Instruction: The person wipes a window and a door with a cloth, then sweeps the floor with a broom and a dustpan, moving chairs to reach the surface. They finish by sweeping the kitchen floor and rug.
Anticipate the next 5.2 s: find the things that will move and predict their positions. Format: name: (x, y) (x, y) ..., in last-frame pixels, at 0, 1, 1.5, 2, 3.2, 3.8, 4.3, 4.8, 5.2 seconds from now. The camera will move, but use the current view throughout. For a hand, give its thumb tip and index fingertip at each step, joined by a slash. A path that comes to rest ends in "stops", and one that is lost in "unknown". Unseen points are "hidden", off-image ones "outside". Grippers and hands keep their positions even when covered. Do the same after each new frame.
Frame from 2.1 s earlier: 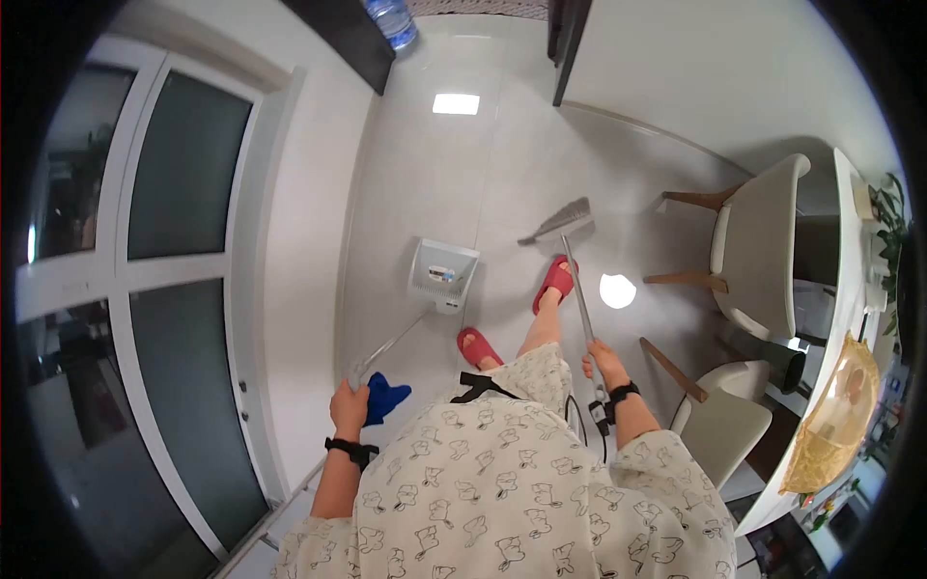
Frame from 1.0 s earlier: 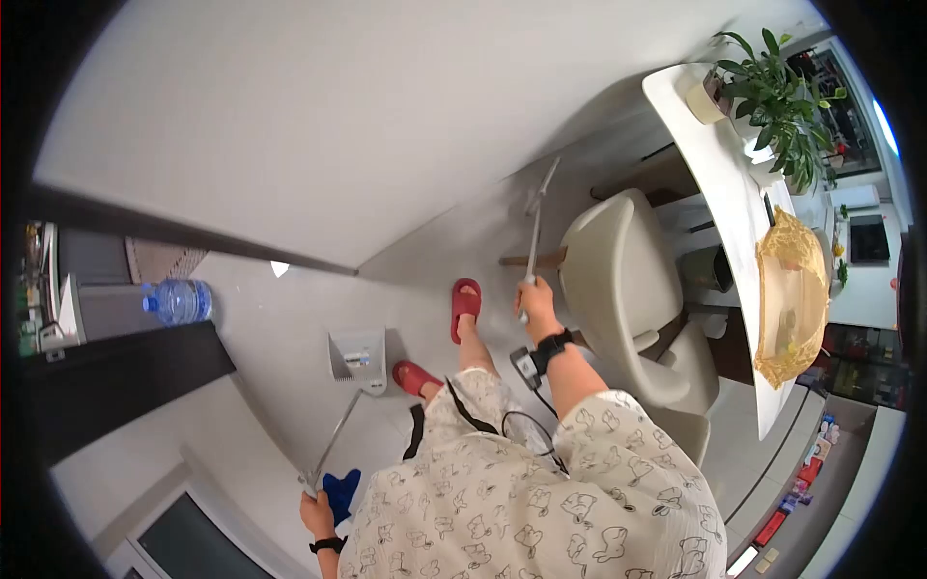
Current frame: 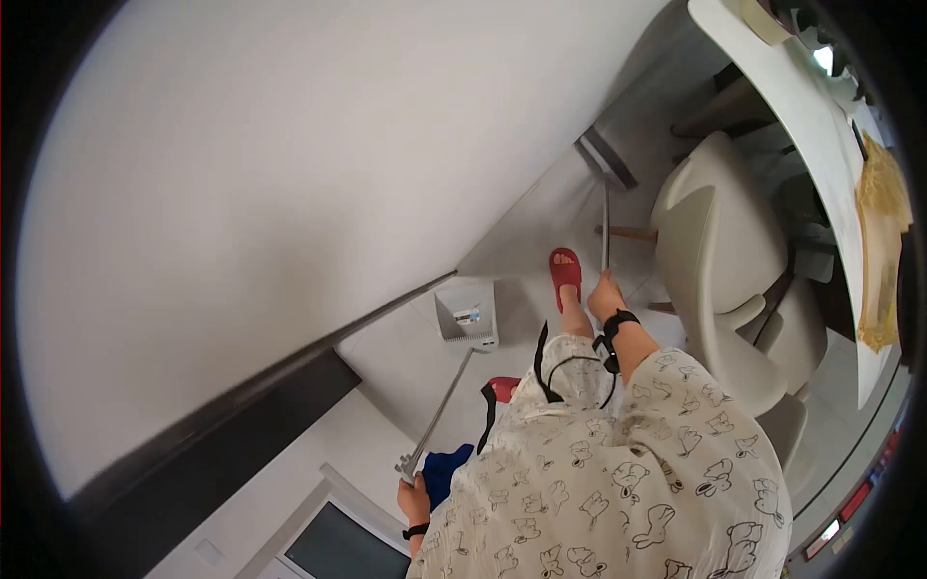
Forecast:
gray long-handled broom: (605, 210) (376, 443) (303, 482) (304, 495) (279, 480) (177, 399) (154, 385) (166, 439) (204, 472)
gray long-handled dustpan: (466, 316) (324, 478) (290, 499) (293, 504) (282, 501) (197, 432) (170, 415) (180, 461) (222, 494)
blue cloth: (443, 470) (338, 528) (306, 534) (304, 536) (294, 536) (203, 468) (174, 450) (188, 492) (233, 524)
left hand: (418, 474)/(413, 479) (329, 527)/(329, 528) (301, 534)/(302, 536) (299, 535)/(300, 536) (289, 535)/(289, 536) (201, 468)/(202, 471) (172, 451)/(173, 454) (187, 492)/(188, 494) (231, 524)/(233, 526)
right hand: (597, 292)/(614, 269) (390, 468)/(394, 459) (320, 505)/(322, 497) (313, 511)/(317, 502) (292, 500)/(295, 490) (182, 419)/(184, 409) (156, 393)/(158, 388) (166, 445)/(167, 441) (206, 478)/(206, 474)

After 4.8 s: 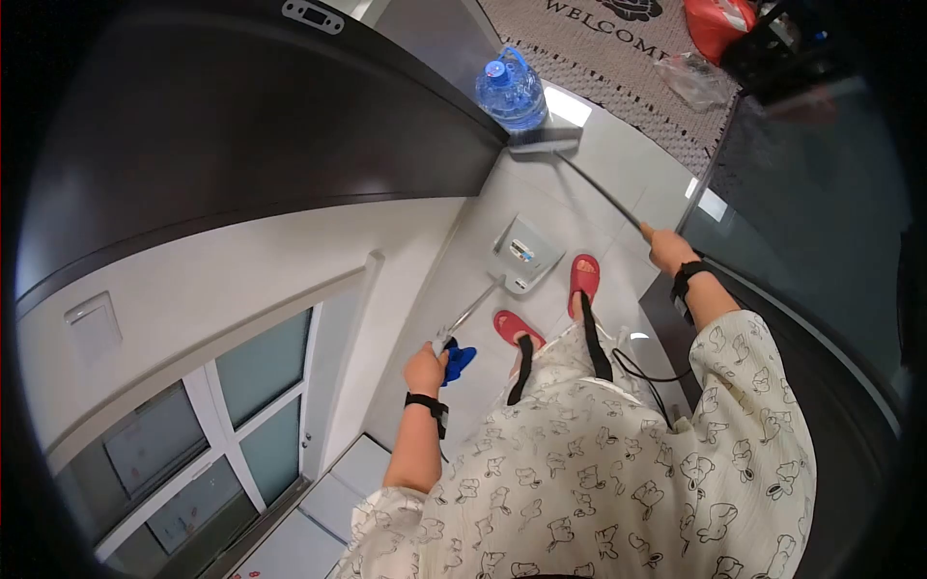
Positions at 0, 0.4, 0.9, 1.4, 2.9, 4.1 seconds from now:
gray long-handled broom: (592, 182) (443, 266) (528, 355) (429, 437) (343, 435) (335, 451)
gray long-handled dustpan: (524, 256) (408, 320) (464, 390) (413, 429) (329, 439) (320, 446)
blue cloth: (458, 359) (374, 390) (434, 436) (396, 452) (326, 456) (321, 467)
left hand: (445, 352)/(431, 352) (371, 389)/(364, 389) (428, 436)/(420, 434) (393, 449)/(388, 447) (322, 455)/(320, 455) (316, 466)/(315, 464)
right hand: (664, 253)/(649, 230) (498, 319)/(487, 300) (562, 395)/(557, 381) (452, 461)/(453, 450) (354, 451)/(354, 444) (348, 472)/(347, 463)

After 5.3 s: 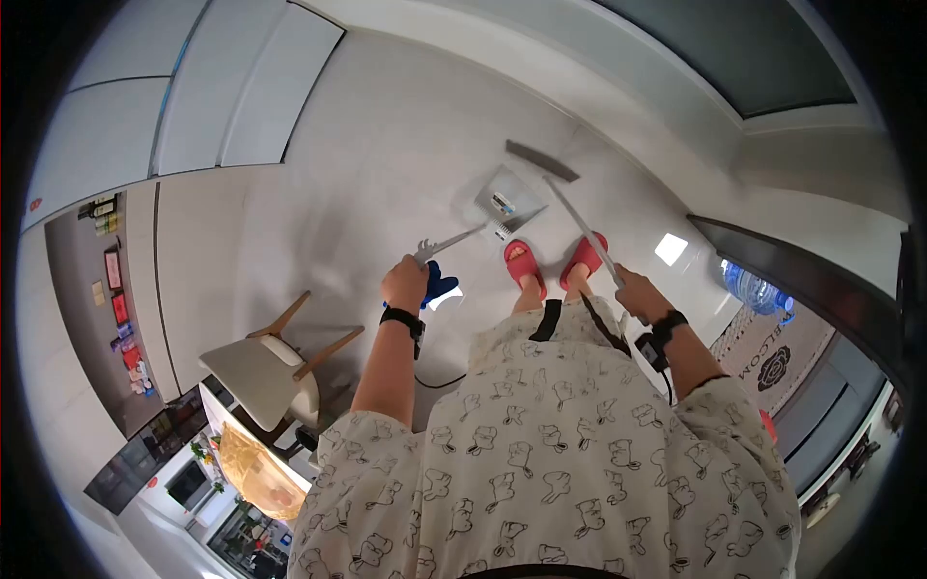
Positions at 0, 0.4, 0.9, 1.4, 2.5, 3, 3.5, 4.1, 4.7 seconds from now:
gray long-handled broom: (575, 216) (669, 221) (715, 314) (804, 340) (802, 314) (830, 295) (842, 297) (824, 259) (820, 224)
gray long-handled dustpan: (507, 204) (552, 198) (655, 258) (768, 336) (812, 276) (818, 272) (825, 253) (814, 220) (813, 204)
blue cloth: (436, 285) (493, 289) (590, 364) (740, 387) (799, 289) (806, 281) (815, 274) (803, 228) (804, 215)
clear crumpled plastic bag: (761, 168) (761, 168) (761, 168) (761, 168) (761, 168) (787, 258) (804, 256) (794, 248) (794, 248)
left hand: (426, 268)/(412, 269) (476, 275)/(464, 271) (588, 353)/(572, 349) (743, 377)/(737, 370) (803, 282)/(799, 275) (808, 273)/(805, 267) (817, 264)/(813, 260) (804, 219)/(801, 213) (803, 207)/(801, 202)
right hand: (630, 297)/(624, 269) (690, 296)/(691, 271) (762, 368)/(752, 347) (807, 375)/(804, 363) (798, 344)/(796, 341) (831, 325)/(828, 318) (839, 335)/(839, 328) (831, 290)/(826, 281) (825, 257)/(823, 247)

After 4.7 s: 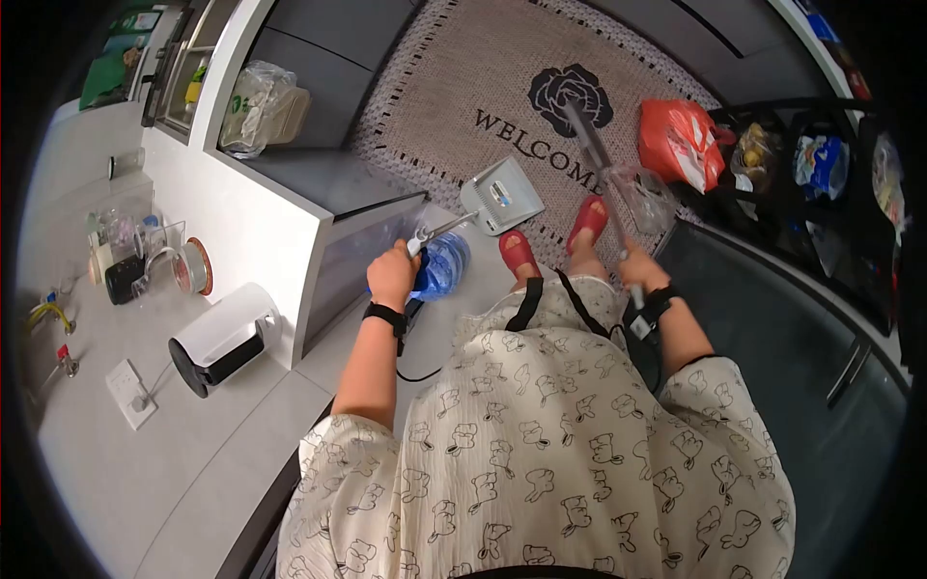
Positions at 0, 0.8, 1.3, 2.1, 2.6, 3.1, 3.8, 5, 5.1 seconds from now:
gray long-handled broom: (607, 190) (663, 84) (654, 74) (694, 33) (726, 20) outside outside outside outside
gray long-handled dustpan: (501, 197) (552, 96) (554, 80) (554, 17) outside outside outside outside outside
blue cloth: (422, 272) (493, 186) (480, 155) (474, 74) outside outside outside outside outside
left hand: (417, 255)/(401, 253) (469, 170)/(449, 173) (461, 135)/(441, 138) (460, 57)/(440, 58) outside outside outside outside outside
right hand: (619, 268)/(623, 238) (682, 145)/(673, 128) (720, 149)/(704, 125) (740, 94)/(732, 89) (763, 64)/(759, 63) (707, 34)/(696, 32) (668, 11)/(656, 8) outside outside

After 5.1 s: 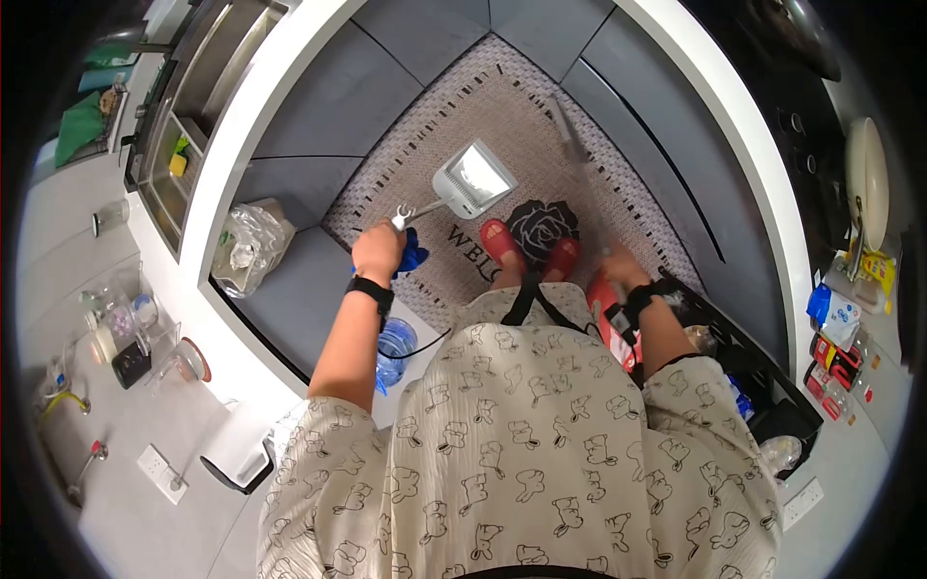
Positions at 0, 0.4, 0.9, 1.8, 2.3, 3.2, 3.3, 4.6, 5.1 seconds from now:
gray long-handled broom: (591, 188) (556, 159) (522, 158) (482, 76) (487, 96) (460, 162) (483, 142) (416, 161) (382, 164)
gray long-handled dustpan: (474, 179) (438, 166) (419, 161) (369, 160) (363, 157) (356, 172) (360, 173) (356, 202) (349, 274)
blue cloth: (411, 253) (394, 235) (374, 232) (345, 243) (343, 229) (319, 240) (321, 242) (361, 281) (391, 358)
left hand: (399, 235)/(387, 235) (385, 212)/(377, 216) (368, 212)/(355, 216) (326, 229)/(318, 234) (323, 215)/(320, 220) (326, 198)/(327, 201) (327, 198)/(329, 202) (360, 237)/(357, 245) (376, 354)/(371, 360)
right hand: (603, 263)/(610, 237) (591, 239)/(590, 214) (593, 224)/(589, 199) (528, 124)/(527, 116) (534, 133)/(533, 115) (538, 186)/(543, 163) (550, 182)/(559, 159) (493, 156)/(481, 140) (454, 153)/(438, 141)

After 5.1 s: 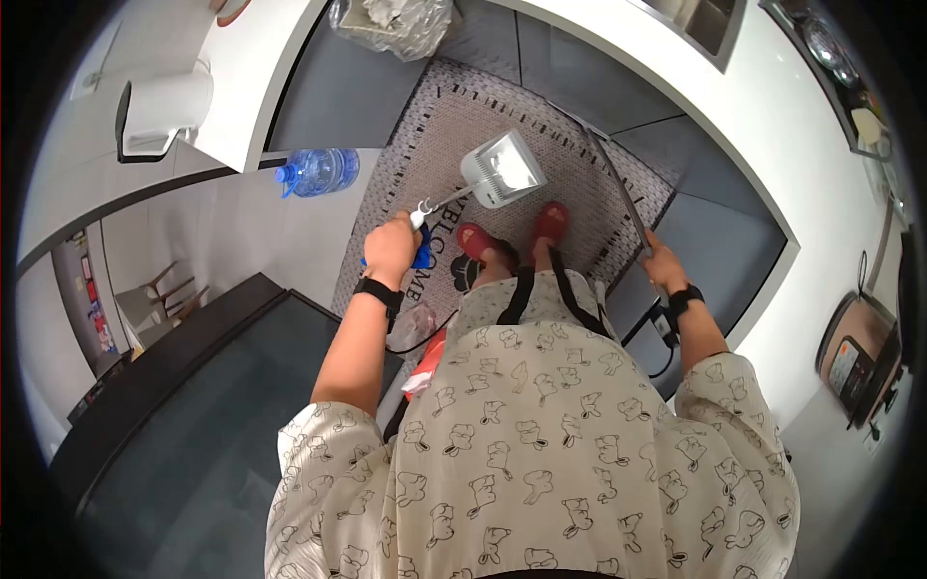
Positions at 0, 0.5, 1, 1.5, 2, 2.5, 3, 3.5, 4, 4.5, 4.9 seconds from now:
gray long-handled broom: (616, 178) (549, 208) (526, 221) (527, 224) (489, 238) (507, 138) (458, 189) (450, 140) (446, 172) (453, 150) (459, 148)
gray long-handled dustpan: (501, 169) (461, 181) (432, 192) (423, 199) (406, 216) (375, 206) (351, 208) (351, 211) (352, 216) (356, 206) (354, 208)
blue cloth: (422, 250) (398, 245) (392, 262) (403, 268) (361, 282) (353, 279) (337, 266) stops
left hand: (418, 230)/(404, 224) (383, 229)/(374, 229) (378, 248)/(363, 251) (389, 249)/(379, 253) (385, 249)/(378, 251) (339, 267)/(332, 270) (316, 252)/(313, 255) stops
right hand: (643, 262)/(645, 235) (609, 287)/(608, 257) (589, 280)/(586, 251) (608, 290)/(603, 260) (562, 298)/(561, 270) (547, 190)/(554, 169) (536, 233)/(534, 204) (507, 171)/(500, 153) (519, 197)/(506, 169) (504, 186)/(498, 162) (515, 194)/(513, 167)

